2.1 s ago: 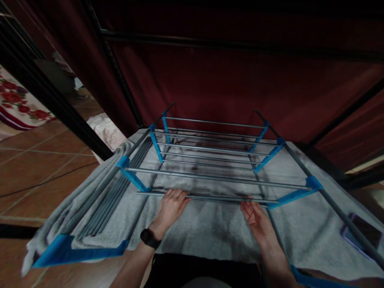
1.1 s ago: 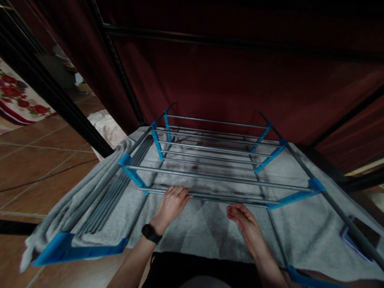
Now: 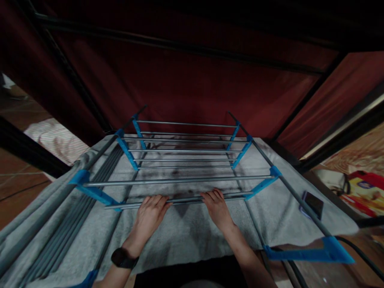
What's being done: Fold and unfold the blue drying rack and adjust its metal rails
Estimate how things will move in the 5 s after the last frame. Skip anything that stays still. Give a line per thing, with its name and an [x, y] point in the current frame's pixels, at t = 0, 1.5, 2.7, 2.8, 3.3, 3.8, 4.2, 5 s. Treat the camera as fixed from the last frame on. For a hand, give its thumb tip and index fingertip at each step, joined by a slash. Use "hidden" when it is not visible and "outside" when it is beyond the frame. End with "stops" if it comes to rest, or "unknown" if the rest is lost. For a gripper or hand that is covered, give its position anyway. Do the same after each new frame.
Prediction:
blue drying rack with metal rails: [186, 171] [188, 176] [187, 176] [187, 175] [186, 175] [184, 174] [181, 174] [177, 172]
left hand: [170, 204]/[169, 201] [150, 205]/[151, 207] [95, 208]/[106, 205] [92, 205]/[110, 201] [91, 198]/[115, 199] [92, 199]/[116, 201] [95, 198]/[115, 199] [98, 196]/[114, 200]
right hand: [204, 200]/[198, 196] [193, 206]/[183, 199] [191, 204]/[180, 200] [191, 204]/[180, 200] [192, 204]/[181, 200] [146, 207]/[136, 203] [119, 209]/[117, 207] [118, 211]/[115, 208]

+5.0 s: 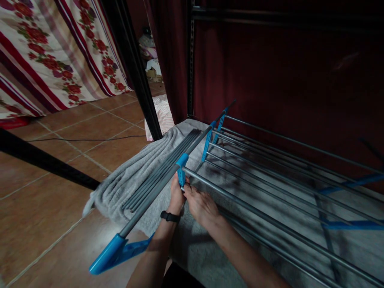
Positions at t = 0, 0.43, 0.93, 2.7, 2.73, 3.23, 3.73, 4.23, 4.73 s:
blue drying rack with metal rails: [255, 190] [257, 190] [258, 190] [262, 195] [262, 195] [262, 194] [258, 193] stops
right hand: [187, 194]/[184, 188] [195, 194]/[191, 186] [192, 193]/[192, 193] [194, 198]/[193, 186] [195, 202]/[193, 189] [218, 229]/[209, 216] [218, 234]/[207, 218] [220, 216]/[212, 205] [220, 215]/[212, 204]

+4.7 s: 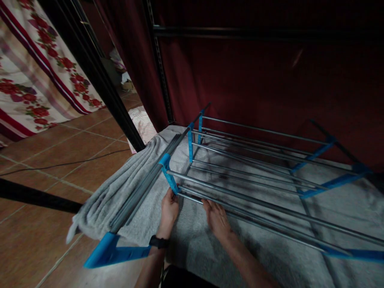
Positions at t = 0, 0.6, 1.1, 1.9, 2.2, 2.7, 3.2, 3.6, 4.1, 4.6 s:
left hand: [179, 196]/[180, 187] [180, 194]/[179, 185] [179, 194]/[179, 187] [180, 192]/[178, 184] [181, 190]/[175, 181] [180, 185]/[180, 182] stops
right hand: [209, 210]/[201, 201] [208, 209]/[201, 200] [206, 207]/[200, 201] [210, 219]/[198, 207] [213, 204]/[205, 194] [212, 200]/[205, 196] [182, 191]/[179, 184] [175, 190]/[176, 183] [174, 189]/[177, 185] [174, 188]/[176, 189]

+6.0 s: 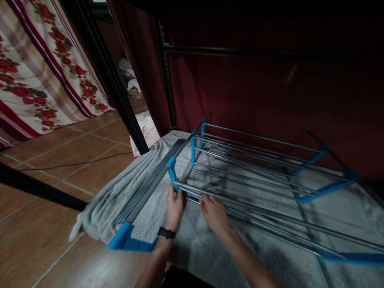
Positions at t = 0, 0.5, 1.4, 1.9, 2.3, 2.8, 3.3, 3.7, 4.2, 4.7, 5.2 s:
right hand: [202, 201]/[198, 194] [201, 199]/[197, 196] [200, 200]/[195, 195] [200, 199]/[195, 194] [207, 216]/[200, 204] [205, 209]/[202, 207] [205, 212]/[201, 203] [218, 214]/[214, 206] [232, 198]/[224, 192] [235, 192]/[227, 186] [235, 192]/[228, 187]

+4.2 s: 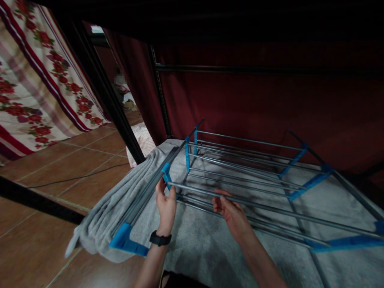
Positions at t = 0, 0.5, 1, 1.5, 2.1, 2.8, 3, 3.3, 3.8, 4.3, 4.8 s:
blue drying rack with metal rails: [233, 189] [233, 188] [233, 189] [234, 190] [237, 189] [249, 188] [245, 186] [248, 186] [244, 188] [247, 190] [240, 183]
left hand: [173, 186]/[164, 176] [170, 177]/[171, 172] [171, 177]/[169, 171] [173, 178]/[168, 171] [175, 179]/[171, 171] [187, 190]/[178, 173] [174, 167]/[164, 171] [172, 171]/[164, 179] [170, 173]/[167, 178] [177, 174]/[170, 167] [219, 204]/[225, 198]
right hand: [222, 197]/[216, 193] [223, 191]/[217, 187] [223, 191]/[218, 187] [223, 191]/[219, 189] [226, 195]/[220, 190] [363, 229]/[361, 210] outside outside [375, 224]/outside [370, 227]/outside [294, 220]/[294, 212]

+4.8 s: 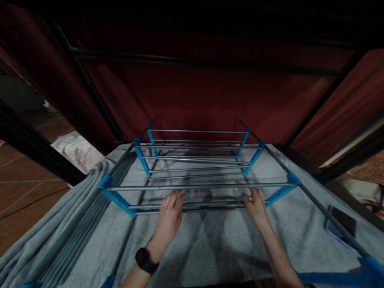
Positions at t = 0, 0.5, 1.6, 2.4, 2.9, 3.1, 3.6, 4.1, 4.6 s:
blue drying rack with metal rails: [198, 176] [197, 172] [199, 166] stops
left hand: [179, 204]/[186, 196] [200, 170]/[207, 163] [205, 161]/[211, 158] [206, 161]/[212, 157] [207, 160]/[212, 157] [207, 160]/[212, 157] [207, 160]/[211, 158] [207, 161]/[212, 157] [205, 161]/[206, 157]
right hand: [245, 195]/[245, 188] [248, 170]/[257, 163] [250, 159]/[251, 161] [251, 158]/[252, 162] [250, 158]/[252, 161] [250, 158]/[252, 161] [250, 160]/[252, 163] [250, 164]/[250, 163] [250, 166]/[248, 164]

